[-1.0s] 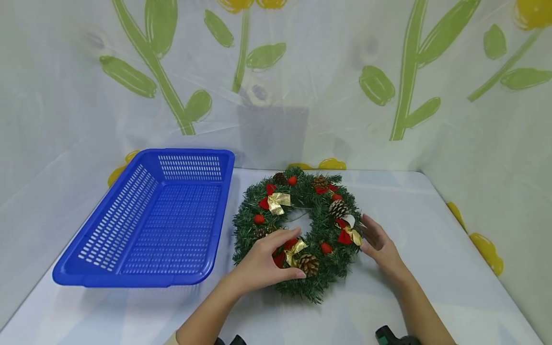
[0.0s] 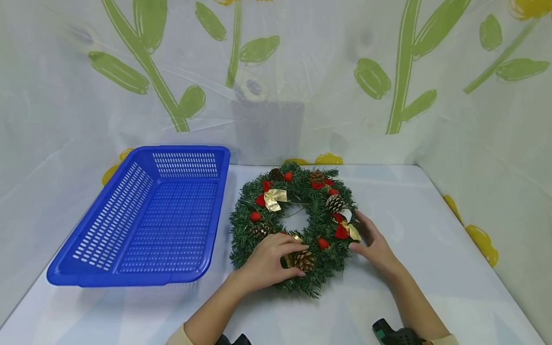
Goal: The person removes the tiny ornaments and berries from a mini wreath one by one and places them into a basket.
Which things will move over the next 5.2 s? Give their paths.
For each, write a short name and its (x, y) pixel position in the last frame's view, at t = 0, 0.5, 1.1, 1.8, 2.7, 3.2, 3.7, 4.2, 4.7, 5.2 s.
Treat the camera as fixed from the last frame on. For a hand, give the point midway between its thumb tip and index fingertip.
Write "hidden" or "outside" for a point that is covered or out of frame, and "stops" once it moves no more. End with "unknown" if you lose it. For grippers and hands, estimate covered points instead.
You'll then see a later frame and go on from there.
small golden-brown pine cone: (303, 260) (302, 259) (298, 249) (290, 219) (260, 177) (226, 173) (199, 185) (193, 198) (187, 211) (186, 212)
left hand: (306, 263) (304, 262) (300, 250) (292, 222) (259, 177) (225, 174) (198, 188) (191, 199) (186, 211) (184, 214)

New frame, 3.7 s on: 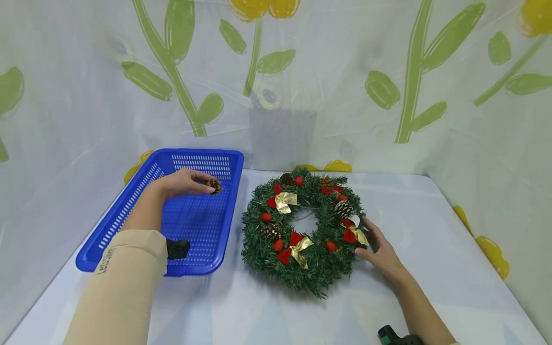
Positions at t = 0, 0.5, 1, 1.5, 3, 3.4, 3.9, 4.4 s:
small golden-brown pine cone: (214, 185) (207, 197) (201, 209) (200, 210) (192, 215) stops
left hand: (213, 188) (205, 199) (200, 210) (198, 213) (233, 176) (261, 177) (306, 201) (332, 219)

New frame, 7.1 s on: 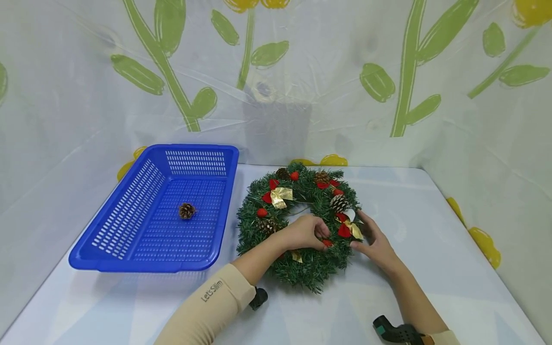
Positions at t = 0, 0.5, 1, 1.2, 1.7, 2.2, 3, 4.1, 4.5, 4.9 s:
red berry ornament: (327, 242) (326, 239) (325, 240) (326, 240) (326, 241) (325, 240) (323, 232) (300, 213) (293, 204) (283, 190)
left hand: (327, 245) (327, 242) (326, 242) (326, 242) (327, 246) (326, 245) (326, 236) (303, 217) (296, 207) (286, 192)

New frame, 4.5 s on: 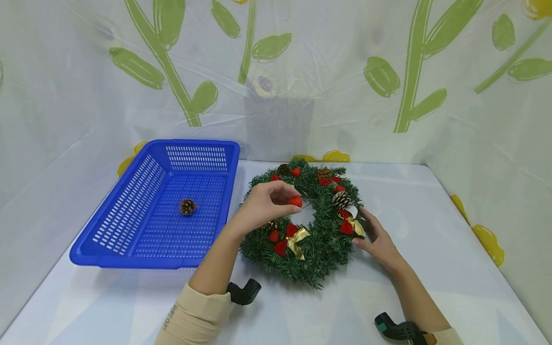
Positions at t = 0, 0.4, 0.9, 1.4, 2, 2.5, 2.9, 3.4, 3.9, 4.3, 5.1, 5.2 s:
red berry ornament: (295, 201) (285, 186) (272, 174) (257, 166) (238, 158) (224, 161) (215, 172) (215, 183) (210, 187) (212, 186) (210, 194) (210, 194)
left hand: (298, 204) (288, 189) (275, 176) (261, 169) (239, 159) (225, 164) (215, 175) (214, 185) (211, 190) (212, 189) (210, 197) (211, 196)

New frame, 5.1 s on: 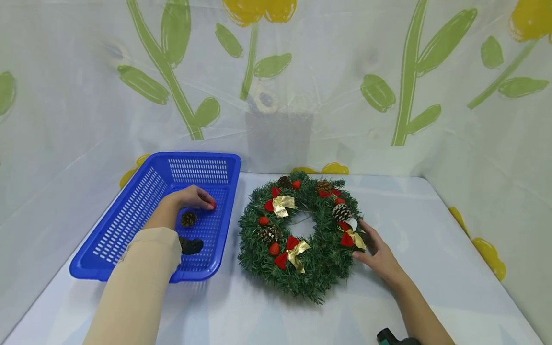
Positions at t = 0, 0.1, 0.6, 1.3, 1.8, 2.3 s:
left hand: (211, 208) (211, 207) (213, 197) (222, 178) (231, 160) (248, 148)

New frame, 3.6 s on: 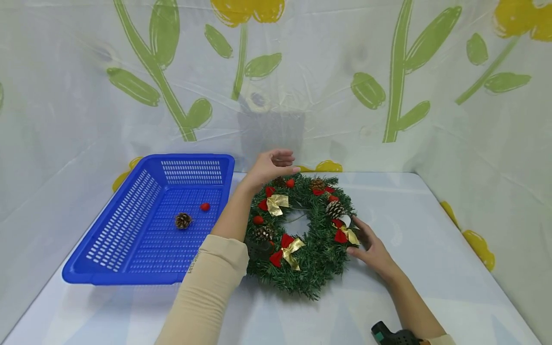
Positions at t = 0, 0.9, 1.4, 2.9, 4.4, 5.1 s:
white-tipped pine cone: (335, 210) (335, 210) (335, 210) (334, 210) (347, 219) (327, 216)
left hand: (294, 161) (318, 170) (327, 179) (339, 206) (356, 215) (334, 215)

